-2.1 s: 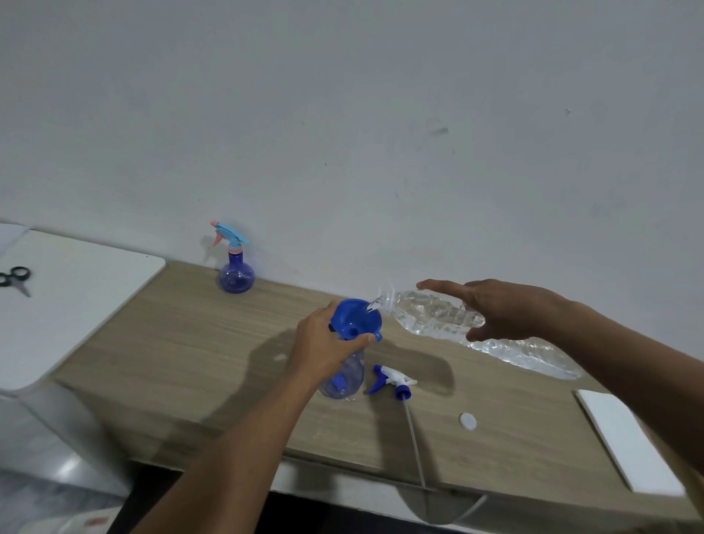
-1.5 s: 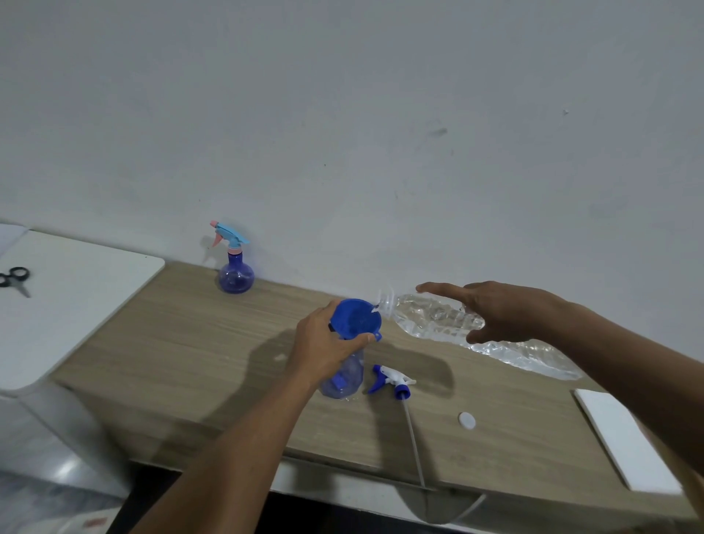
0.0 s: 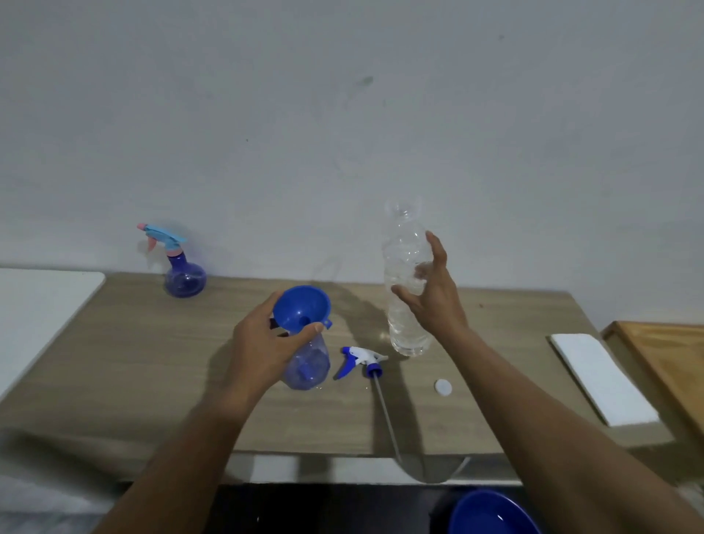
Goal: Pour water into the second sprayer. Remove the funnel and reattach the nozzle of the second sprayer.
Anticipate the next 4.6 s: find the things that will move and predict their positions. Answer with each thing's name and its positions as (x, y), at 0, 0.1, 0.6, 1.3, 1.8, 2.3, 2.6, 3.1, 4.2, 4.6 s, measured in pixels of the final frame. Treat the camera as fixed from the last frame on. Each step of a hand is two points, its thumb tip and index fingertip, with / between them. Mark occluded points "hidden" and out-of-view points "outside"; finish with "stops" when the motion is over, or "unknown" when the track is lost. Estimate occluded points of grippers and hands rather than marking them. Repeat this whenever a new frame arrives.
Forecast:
blue funnel: (301, 309) (303, 307) (298, 307) (270, 303) (277, 283) (320, 297) (322, 303) (317, 323) stops
tall translucent blue spray bottle: (306, 362) (306, 361) (304, 362) (301, 360) (299, 353) stops
white and blue spray nozzle with tube: (363, 359) (363, 359) (363, 359) (363, 359) (363, 359) (363, 359) (363, 359) (357, 360) (330, 201) (304, 278)
left hand: (319, 327)/(305, 300) (318, 328)/(306, 301) (319, 327)/(305, 300) (318, 356)/(304, 341) (314, 355)/(307, 329) stops
right hand: (395, 290)/(427, 235) (394, 292)/(428, 244) (403, 295)/(461, 258) (273, 330)/(295, 281) (299, 314)/(302, 273) (325, 318)/(345, 296) (322, 324)/(345, 305) (354, 346)/(360, 326) (327, 214)/(343, 196) (299, 289)/(310, 271)

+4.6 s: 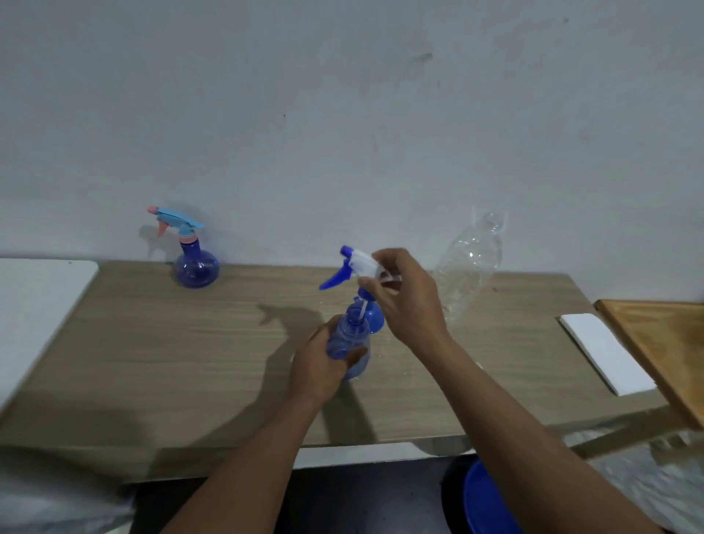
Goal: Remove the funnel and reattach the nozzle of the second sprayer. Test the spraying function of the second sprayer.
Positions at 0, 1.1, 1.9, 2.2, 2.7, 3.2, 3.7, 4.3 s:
tall translucent blue spray bottle: (350, 344) (348, 344) (345, 348) (345, 348) (345, 348) (344, 349) (349, 357) (354, 494)
white and blue spray nozzle with tube: (364, 269) (349, 297) (366, 300) (365, 299) (366, 299) (366, 299) (375, 302) (285, 387)
left hand: (366, 349)/(348, 319) (365, 348)/(352, 324) (363, 352)/(353, 324) (361, 360)/(350, 326) (364, 362)/(348, 328) (363, 358)/(348, 331) (356, 373)/(332, 342) (200, 379)/(161, 346)
right hand: (362, 280)/(373, 262) (353, 316)/(352, 305) (346, 324)/(356, 312) (353, 322)/(354, 310) (349, 322)/(357, 310) (350, 321)/(354, 310) (353, 306)/(364, 296) (262, 396)/(272, 405)

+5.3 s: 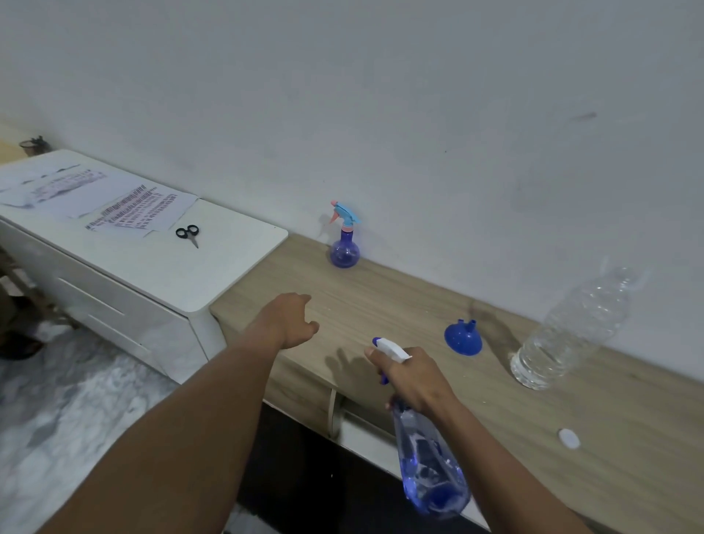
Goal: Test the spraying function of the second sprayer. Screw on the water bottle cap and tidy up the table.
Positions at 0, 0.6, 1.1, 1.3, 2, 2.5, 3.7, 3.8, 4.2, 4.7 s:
tall translucent blue spray bottle: (429, 465) (430, 422) (380, 295) (384, 277) (392, 258) stops
white and blue spray nozzle with tube: (392, 351) (405, 318) (392, 245) (390, 228) (393, 217) stops
white bottle cap: (569, 438) (569, 438) (569, 438) hidden hidden hidden (559, 438) (553, 441) (595, 393) (600, 275)
left hand: (318, 322)/(307, 292) (324, 317)/(316, 288) (375, 310)/(377, 290) (383, 284)/(381, 264) (386, 268)/(383, 247) (393, 267)/(382, 243) (552, 355)/(539, 314) (556, 357)/(543, 315) (572, 358)/(544, 319) (616, 350)/(559, 293)
right hand: (369, 348)/(389, 378) (397, 323)/(405, 331) (396, 263)/(393, 243) (396, 240)/(392, 225) (398, 234)/(403, 211) (400, 237)/(418, 212) (566, 438)/(569, 423) (569, 444)/(563, 436) (609, 391)/(608, 375) (638, 270)/(626, 254)

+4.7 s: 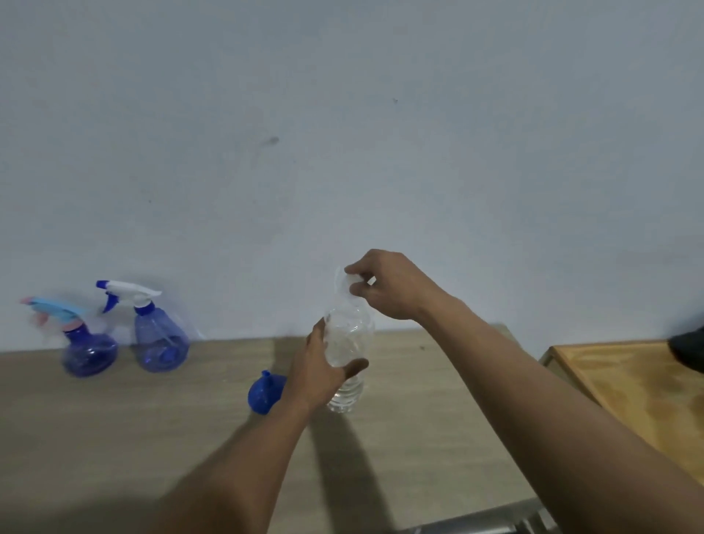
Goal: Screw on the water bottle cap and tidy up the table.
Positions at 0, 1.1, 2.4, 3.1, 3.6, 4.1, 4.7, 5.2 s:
clear plastic water bottle: (349, 344) (347, 339) (349, 337) (312, 329) (263, 299) (270, 314) stops
blue funnel: (266, 393) (266, 393) (266, 393) (265, 387) (220, 349) (208, 346) (225, 348) (225, 348)
white bottle cap: (356, 281) (352, 280) (261, 245) stops
left hand: (374, 360)/(326, 315) (371, 360)/(330, 313) (372, 361)/(323, 316) (273, 394)/(265, 364) (231, 359)/(219, 341) (229, 366)/(218, 348) (401, 367)/(405, 347) (506, 395)/(518, 381)
right hand: (358, 281)/(349, 265) (346, 282)/(344, 273) (345, 303)/(357, 274) (299, 348)/(341, 301) (248, 316)/(291, 275) (250, 324)/(302, 281) (450, 399)/(466, 395) (538, 429)/(545, 427)

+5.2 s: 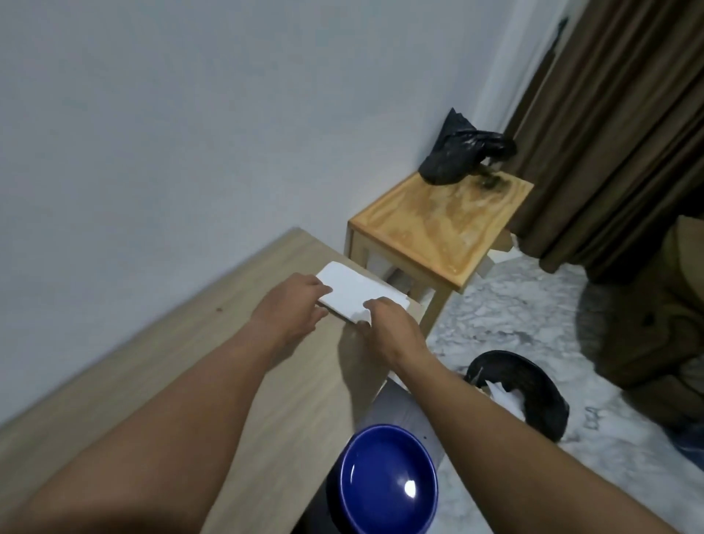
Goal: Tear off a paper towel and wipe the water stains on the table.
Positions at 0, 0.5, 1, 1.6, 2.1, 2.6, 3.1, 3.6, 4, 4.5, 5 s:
white paper towel sheet: (357, 293) (361, 294) (360, 294) (354, 299) (355, 279) (359, 280) (359, 272) (292, 227) (23, 365) outside outside
left hand: (324, 308)/(329, 284) (331, 309)/(339, 296) (335, 300)/(342, 292) (338, 263)/(339, 262) (338, 214)/(338, 216) (344, 219)/(348, 222) (332, 207)/(338, 207) (211, 201)/(228, 207) outside unknown
right hand: (363, 321)/(368, 313) (370, 315)/(367, 318) (371, 314)/(374, 321) (387, 282)/(384, 284) (402, 229)/(393, 233) (414, 228)/(404, 236) (414, 208)/(404, 224) (339, 197)/(317, 196) outside outside outside

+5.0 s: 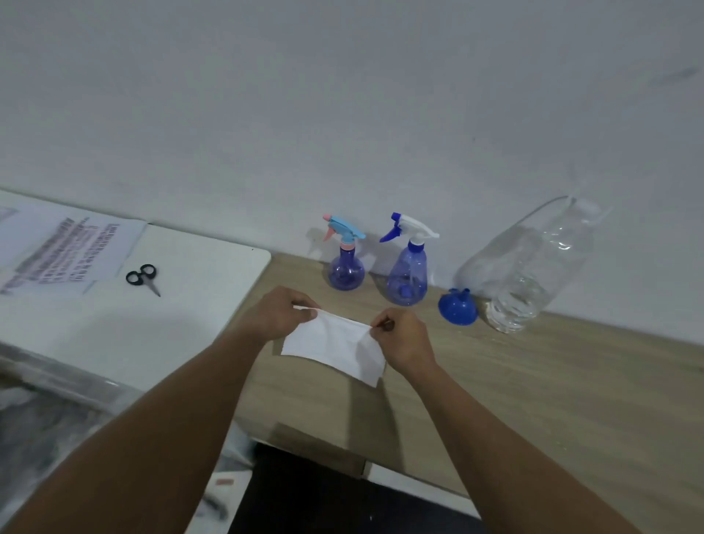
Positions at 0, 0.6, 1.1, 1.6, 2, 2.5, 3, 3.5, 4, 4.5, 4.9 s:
white paper towel sheet: (336, 345) (314, 320) (325, 321) (372, 332) (449, 345) (528, 371) (535, 403) (464, 392) (342, 349) (314, 366) (385, 388)
left hand: (313, 314)/(318, 313) (298, 294)/(303, 279) (313, 321)/(318, 302) (361, 332)/(364, 309) (442, 347)/(439, 321) (521, 373)/(513, 346) (525, 407)/(518, 373) (450, 395)/(452, 361) (330, 355)/(333, 326) (304, 369)/(306, 339) (374, 394)/(371, 359)
right hand: (378, 331)/(371, 330) (345, 314)/(349, 299) (326, 329)/(341, 312) (379, 340)/(387, 320) (460, 358)/(465, 336) (545, 384)/(545, 358) (555, 427)/(552, 401) (469, 410)/(486, 390) (338, 365)/(358, 341) (305, 385)/(330, 360) (387, 412)/(400, 380)

